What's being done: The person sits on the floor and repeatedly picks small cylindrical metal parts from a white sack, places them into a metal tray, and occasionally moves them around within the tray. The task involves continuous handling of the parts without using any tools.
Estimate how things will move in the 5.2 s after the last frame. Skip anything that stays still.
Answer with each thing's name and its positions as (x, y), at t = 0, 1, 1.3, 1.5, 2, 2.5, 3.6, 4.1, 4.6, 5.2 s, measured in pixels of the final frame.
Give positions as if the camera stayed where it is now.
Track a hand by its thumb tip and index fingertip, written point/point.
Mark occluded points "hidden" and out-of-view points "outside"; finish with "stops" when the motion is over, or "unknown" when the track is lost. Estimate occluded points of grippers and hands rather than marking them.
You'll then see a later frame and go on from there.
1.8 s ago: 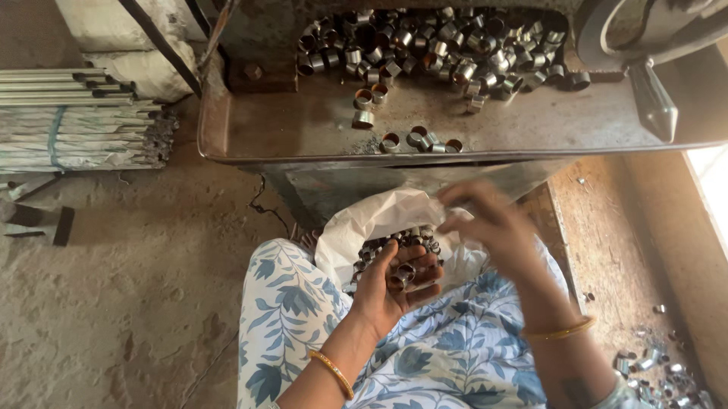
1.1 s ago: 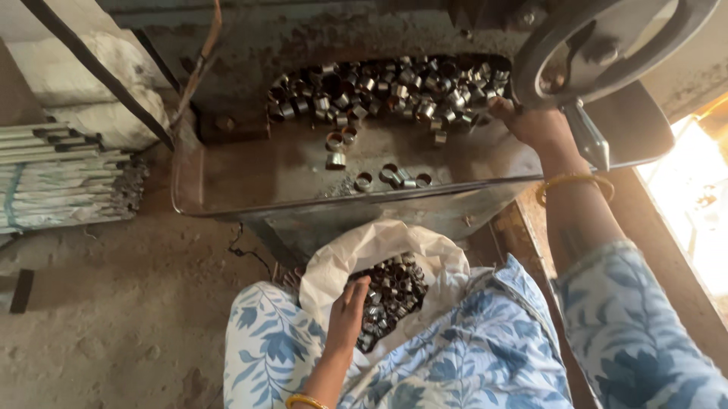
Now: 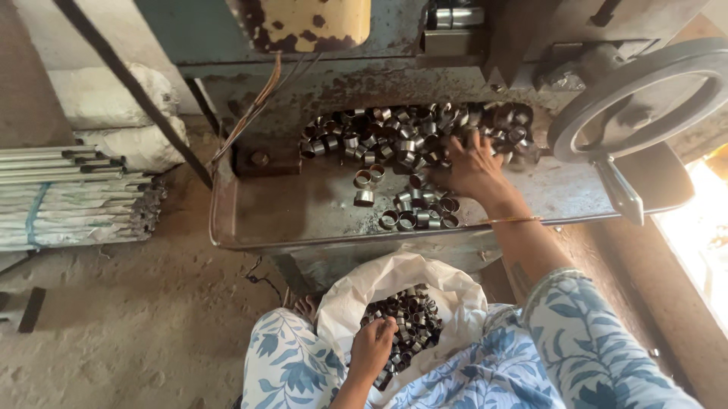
handful of metal rings: hidden (427, 327) (427, 335) (421, 336) (420, 333) (378, 330) hidden hidden hidden hidden
handful of metal rings: hidden hidden (509, 196) (509, 196) (509, 196) hidden (487, 182) (521, 286) (504, 302) (485, 309)
handful of metal rings: hidden hidden hidden hidden hidden hidden (375, 186) (358, 192) (328, 183) (406, 299)
left hand: (391, 318)/(394, 328) (390, 296)/(417, 292) (409, 321)/(417, 310) (400, 314)/(418, 316) (384, 306)/(418, 315) (395, 320)/(376, 310) (402, 226)/(369, 173) (364, 198)/(359, 178) (318, 172)/(329, 159) (398, 311)/(403, 297)
right hand: (425, 177)/(447, 139) (437, 309)/(425, 298) (443, 320)/(431, 300) (449, 318)/(437, 304) (445, 301)/(439, 283) (493, 172)/(533, 139) (484, 161)/(474, 161) (528, 266)/(510, 260) (513, 285)/(492, 281) (500, 291)/(474, 289)

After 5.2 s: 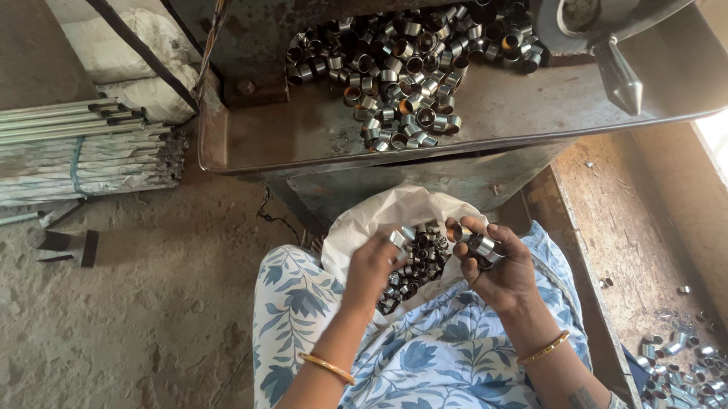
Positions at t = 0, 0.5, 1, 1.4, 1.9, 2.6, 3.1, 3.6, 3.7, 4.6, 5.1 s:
handful of metal rings: hidden (378, 128) (378, 128) (383, 127) (353, 116) (385, 263) hidden hidden hidden hidden hidden
handful of metal rings: hidden hidden hidden hidden (489, 99) (467, 269) (459, 266) outside hidden hidden hidden
handful of metal rings: hidden hidden hidden hidden hidden (413, 127) (413, 127) (413, 127) (413, 127) (419, 127) (389, 115)
left hand: (391, 250)/(400, 237) (401, 240)/(394, 229) (402, 145)/(369, 109) (390, 156)/(382, 119) (368, 131)/(362, 96) (360, 250)/(379, 229) (408, 215)/(414, 205) (436, 149)/(413, 130) (436, 150)/(411, 131) (436, 154)/(410, 120) (412, 153)/(400, 113)
right hand: (494, 225)/(466, 224) (499, 220)/(451, 219) (461, 142)/(484, 95) (431, 141)/(439, 106) (493, 78)/(488, 72) (458, 244)/(448, 231) (463, 249)/(444, 245) outside outside outside (464, 114)/(469, 103)

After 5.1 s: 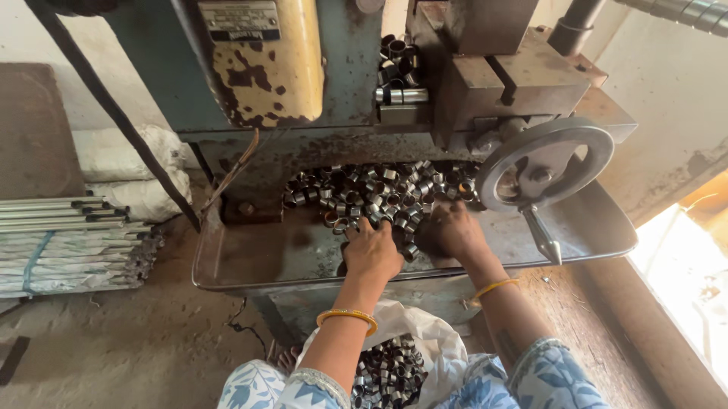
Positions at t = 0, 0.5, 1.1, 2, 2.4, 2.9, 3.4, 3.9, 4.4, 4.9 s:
handful of metal rings: (375, 227) (346, 215) (369, 286) hidden hidden hidden hidden hidden hidden hidden
handful of metal rings: hidden hidden hidden (386, 244) (390, 239) (362, 222) (362, 331) hidden hidden hidden
handful of metal rings: hidden hidden hidden hidden (438, 204) (454, 214) (444, 325) (441, 368) (403, 381) hidden
left hand: (393, 258)/(383, 224) (334, 201)/(340, 202) (346, 265)/(369, 258) (381, 259)/(366, 255) (393, 254)/(386, 241) (361, 212)/(363, 215) (346, 305)/(369, 310) (388, 348)/(387, 345) (378, 351)/(400, 350) (396, 338)/(392, 331)
right hand: (433, 225)/(437, 216) (425, 223)/(436, 195) (424, 229)/(419, 202) (417, 224)/(418, 200) (426, 210)/(436, 183) (459, 228)/(454, 211) (447, 332)/(433, 312) (445, 379)/(435, 353) (427, 383)/(417, 363) (457, 336)/(444, 324)

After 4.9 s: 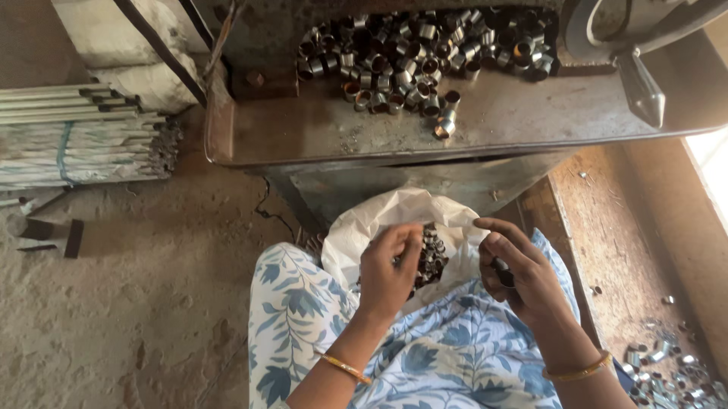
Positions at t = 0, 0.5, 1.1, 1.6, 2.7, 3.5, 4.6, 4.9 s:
few dark metal rings: (502, 270) (497, 273) (500, 272) (496, 273) (402, 264) (413, 262) hidden hidden
handful of metal rings: (437, 115) (438, 90) (421, 150) (417, 232) hidden hidden hidden hidden
left hand: (423, 234)/(419, 227) (451, 124)/(453, 93) (400, 145)/(417, 121) (407, 220)/(419, 207) (398, 241)/(408, 239) (384, 232)/(412, 234) (388, 107)/(406, 74) (391, 112)/(388, 72)
right hand: (492, 234)/(476, 223) (487, 238)/(474, 220) (497, 236)/(476, 228) (490, 236)/(468, 230) (437, 124)/(453, 81) (435, 258)/(405, 244) (432, 114)/(436, 71) (432, 124)/(444, 99)

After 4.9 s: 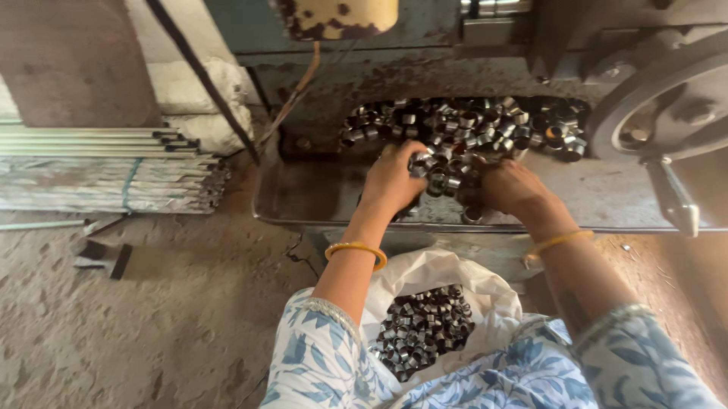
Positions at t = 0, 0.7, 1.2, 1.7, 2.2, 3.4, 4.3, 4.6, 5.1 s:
handful of metal rings: (420, 165) (434, 207) (441, 289) (445, 310) hidden hidden hidden hidden hidden
handful of metal rings: (475, 191) (524, 213) (509, 279) (500, 299) (439, 330) (462, 316) (484, 323) stops
handful of metal rings: hidden hidden (425, 207) (425, 207) (425, 207) (425, 207) hidden hidden (433, 297)
left hand: (422, 181)/(422, 146) (422, 209)/(426, 176) (421, 280)/(435, 260) (428, 317)/(433, 296) (416, 294)/(439, 302) (447, 304)/(461, 301) (493, 213)/(461, 211) (507, 212)/(476, 217) (417, 268)/(445, 271)
right hand: (461, 194)/(474, 172) (551, 177)/(519, 188) (535, 247)/(501, 252) (517, 268)/(486, 271) (457, 307)/(434, 318) (482, 298)/(467, 286) (500, 303)/(486, 315) (499, 302)/(484, 313) (498, 300)/(483, 309)

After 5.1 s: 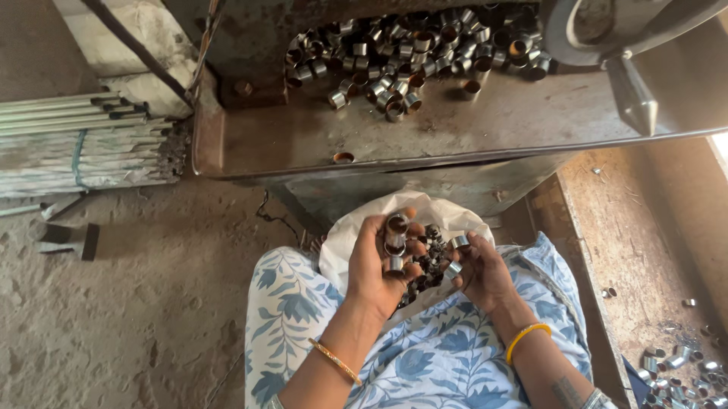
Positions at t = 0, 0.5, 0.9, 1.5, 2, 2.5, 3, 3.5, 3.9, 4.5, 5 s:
handful of metal rings: (456, 256) (438, 254) (471, 234) hidden hidden hidden hidden hidden hidden hidden hidden
handful of metal rings: (396, 240) (395, 265) hidden hidden hidden hidden hidden hidden hidden hidden hidden
handful of metal rings: (392, 98) (392, 98) (392, 98) (400, 115) (359, 166) hidden hidden hidden hidden hidden hidden
handful of metal rings: hidden hidden hidden hidden hidden hidden hidden (450, 91) (415, 88) (417, 245) hidden
left hand: (380, 212)/(410, 212) (377, 242)/(401, 236) (381, 194)/(382, 185) (411, 124)/(411, 108) (319, 136)/(359, 122) (393, 173)/(388, 153) (403, 128)/(388, 86) (442, 124)/(451, 83) (430, 94)/(423, 75) (411, 227)/(428, 233) (424, 186)/(414, 188)
right hand: (472, 234)/(458, 245) (461, 239)/(435, 246) (489, 222)/(461, 227) (472, 218)/(444, 233) (469, 220)/(446, 233) (479, 217)/(458, 226) (486, 116)/(527, 86) (472, 127)/(463, 93) (460, 134)/(469, 106) (460, 134)/(468, 111) (448, 138)/(464, 87)

